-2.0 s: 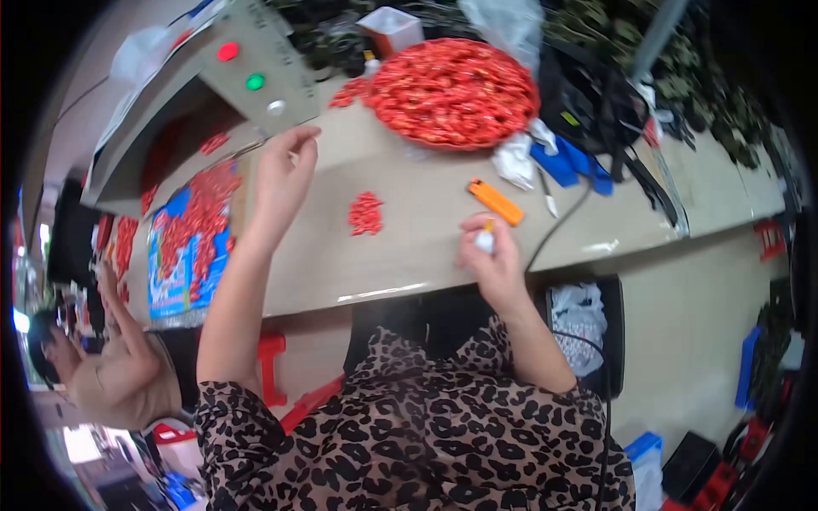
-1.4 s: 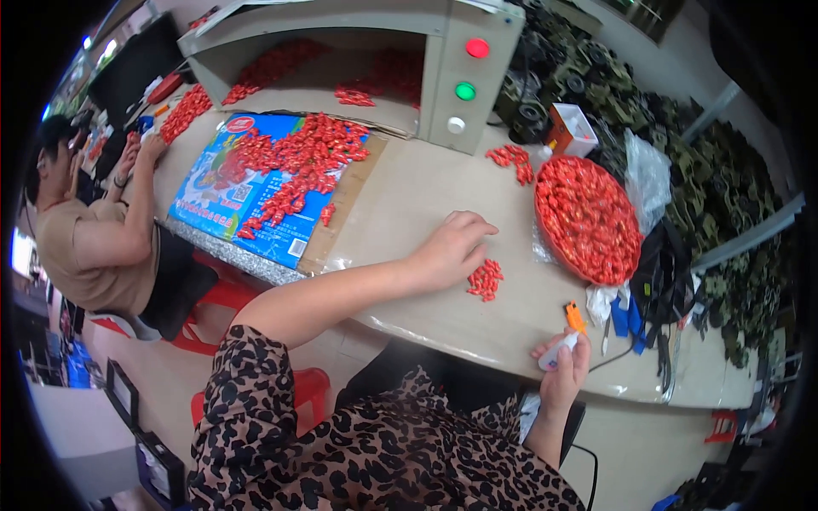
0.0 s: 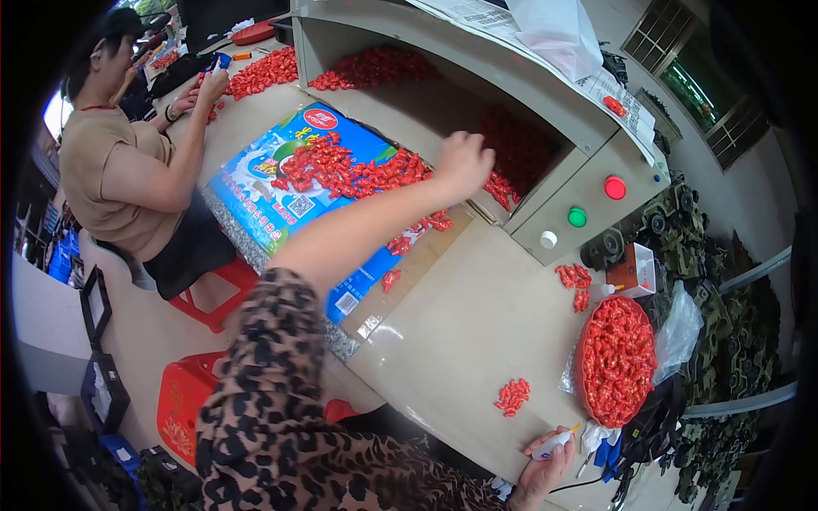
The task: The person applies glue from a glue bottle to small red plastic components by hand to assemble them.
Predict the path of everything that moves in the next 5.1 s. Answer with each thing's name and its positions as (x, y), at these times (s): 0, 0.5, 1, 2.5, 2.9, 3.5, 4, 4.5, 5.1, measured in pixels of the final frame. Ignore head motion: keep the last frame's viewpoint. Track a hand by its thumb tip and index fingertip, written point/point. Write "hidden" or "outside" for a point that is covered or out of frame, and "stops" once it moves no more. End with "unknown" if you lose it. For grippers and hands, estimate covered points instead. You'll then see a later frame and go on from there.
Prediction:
handful of red plastic parts: (348, 255) (348, 255) (380, 216) (368, 210) (367, 197) (446, 126) (438, 128) (436, 134) (450, 140)
left hand: (488, 156)/(479, 142) (361, 268)/(356, 214) (401, 231)/(402, 203) (388, 217)/(391, 202) (388, 209)/(392, 184) (453, 139)/(452, 126) (467, 148)/(458, 139) (477, 153)/(477, 136) (500, 178)/(497, 169)

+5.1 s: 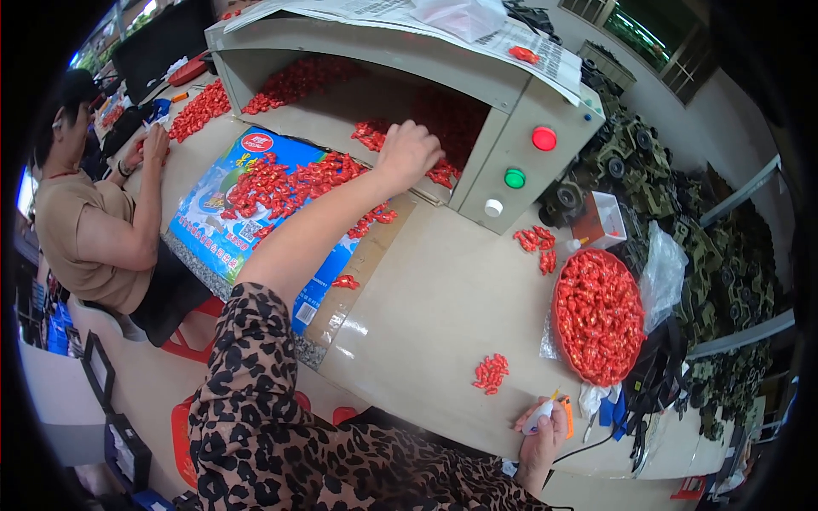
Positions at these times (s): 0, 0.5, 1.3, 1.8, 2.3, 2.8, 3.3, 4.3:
left hand: (436, 156)/(431, 149) (438, 174)/(436, 165) (478, 397)/(492, 381) (485, 403)/(486, 383) stops
right hand: (547, 418)/(545, 402) (546, 413)/(543, 394) (558, 412)/(558, 394) (555, 409)/(553, 397) (529, 426)/(541, 415) unknown

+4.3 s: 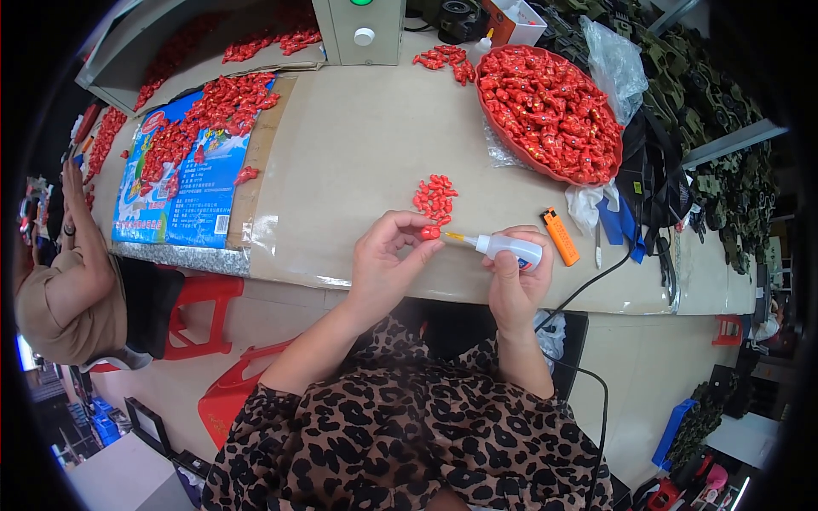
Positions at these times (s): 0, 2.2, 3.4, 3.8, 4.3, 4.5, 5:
white glue bottle with yellow nozzle: hidden (500, 243) (502, 241) (504, 240) (514, 232) (506, 227) (469, 223)
red plastic toy body with gold marks: hidden (421, 243) (421, 230) (421, 229) (420, 225) (416, 220) (410, 229)

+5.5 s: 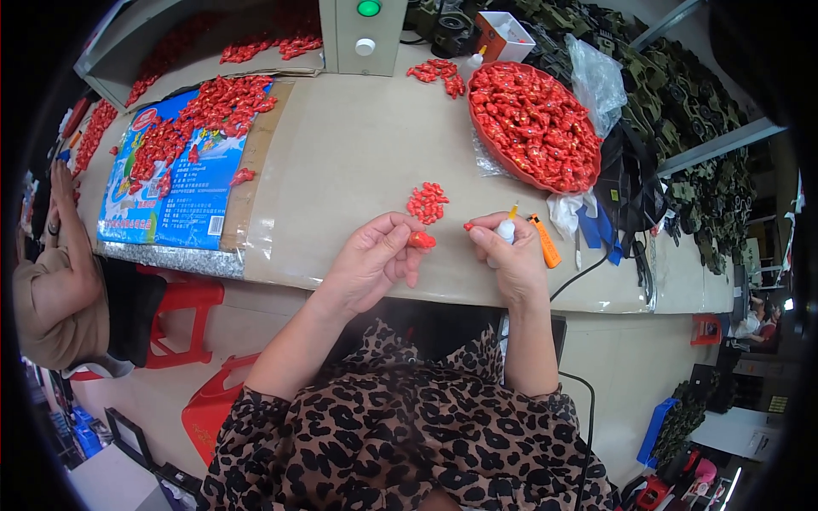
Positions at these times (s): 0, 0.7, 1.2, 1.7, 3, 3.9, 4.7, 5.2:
white glue bottle with yellow nozzle: (505, 231) (496, 263) (494, 267) (493, 269) (493, 265) (487, 277) stops
red plastic toy body with gold marks: (421, 240) (444, 257) (445, 260) (445, 262) (444, 255) stops
tiny red plastic limb piece: (468, 226) (459, 259) (457, 262) (457, 264) (454, 258) (450, 262) stops
right hand: (473, 234)/(473, 227) (465, 265)/(469, 258) (460, 268)/(466, 263) (460, 269)/(466, 264) (461, 262)/(463, 262) (458, 270)/(463, 267) stops

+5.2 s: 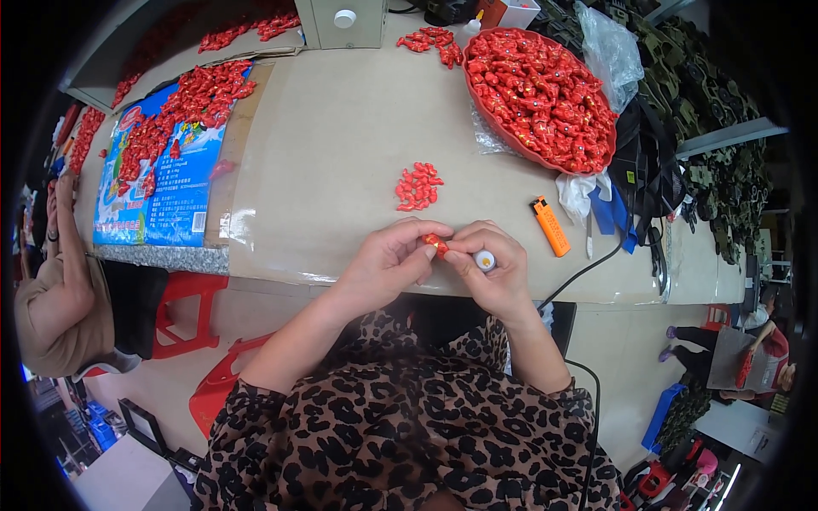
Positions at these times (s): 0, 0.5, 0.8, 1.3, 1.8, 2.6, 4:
red plastic toy body with gold marks: (435, 243) (431, 237) (441, 237) (432, 236) (435, 241) (436, 243) (449, 215)
left hand: (437, 253)/(452, 236) (433, 245)/(448, 228) (430, 239)/(442, 227) (426, 241)/(438, 226) (436, 253)/(450, 237) (440, 256)/(452, 246) (471, 224)/(476, 220)
right hand: (452, 257)/(455, 253) (448, 248)/(451, 247) (454, 249)/(455, 244) (449, 250)/(454, 247) (454, 253)/(458, 252) (453, 257)/(460, 254) (469, 226)/(475, 216)

